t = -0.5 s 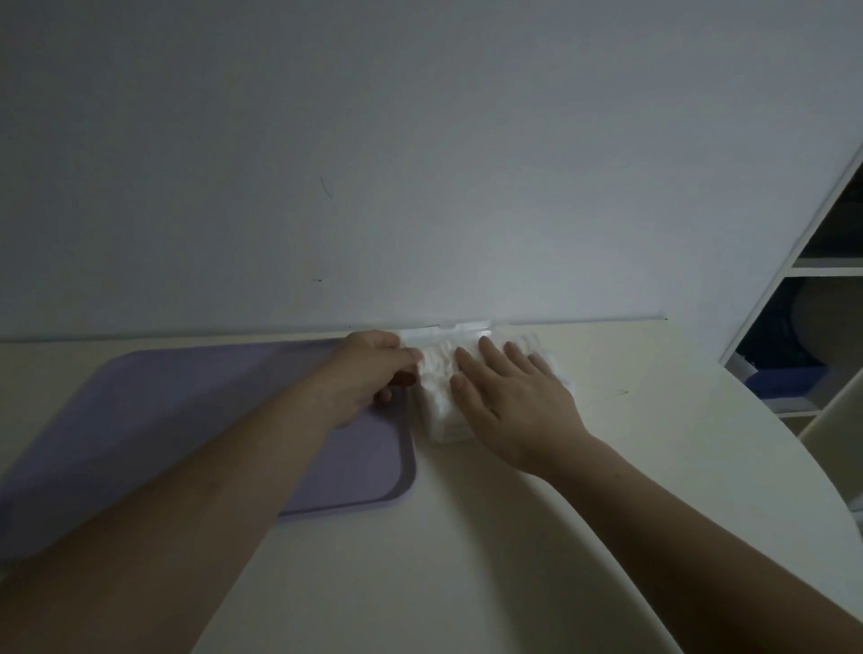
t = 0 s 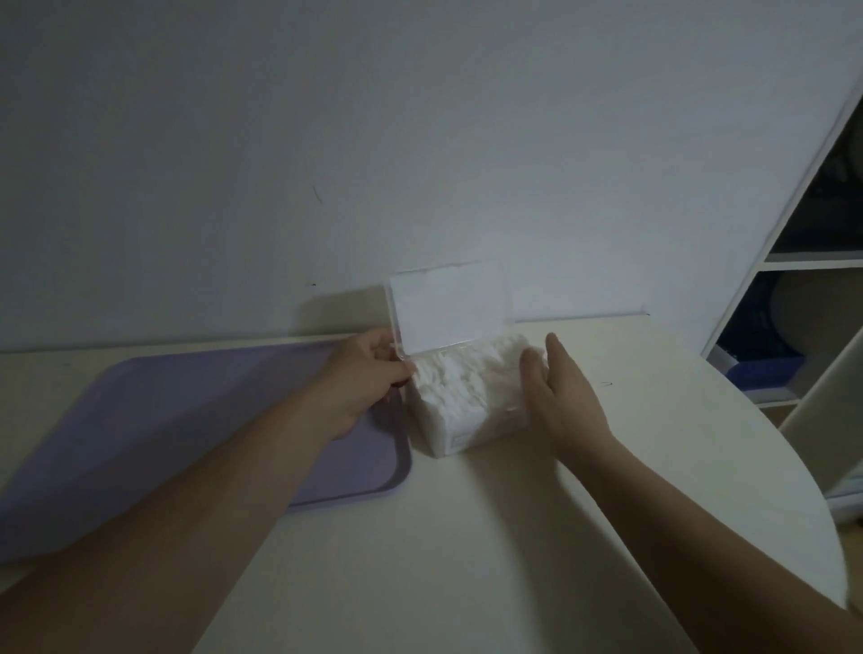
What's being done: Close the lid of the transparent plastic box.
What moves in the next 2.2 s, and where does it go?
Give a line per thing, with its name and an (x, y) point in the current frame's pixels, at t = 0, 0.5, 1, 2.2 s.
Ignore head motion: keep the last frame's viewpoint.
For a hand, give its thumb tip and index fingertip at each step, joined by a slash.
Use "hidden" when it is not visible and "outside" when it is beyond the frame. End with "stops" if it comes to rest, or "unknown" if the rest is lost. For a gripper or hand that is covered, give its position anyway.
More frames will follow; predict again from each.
transparent plastic box with hinged lid and pastel label: (469, 387) (465, 375) (465, 377) (472, 370)
left hand: (409, 369)/(414, 348) (405, 364)/(408, 349) (412, 372)/(416, 353) (410, 440)/(404, 434)
right hand: (529, 352)/(547, 333) (535, 350)/(518, 347) (533, 364)/(532, 344) (447, 393)/(443, 358)

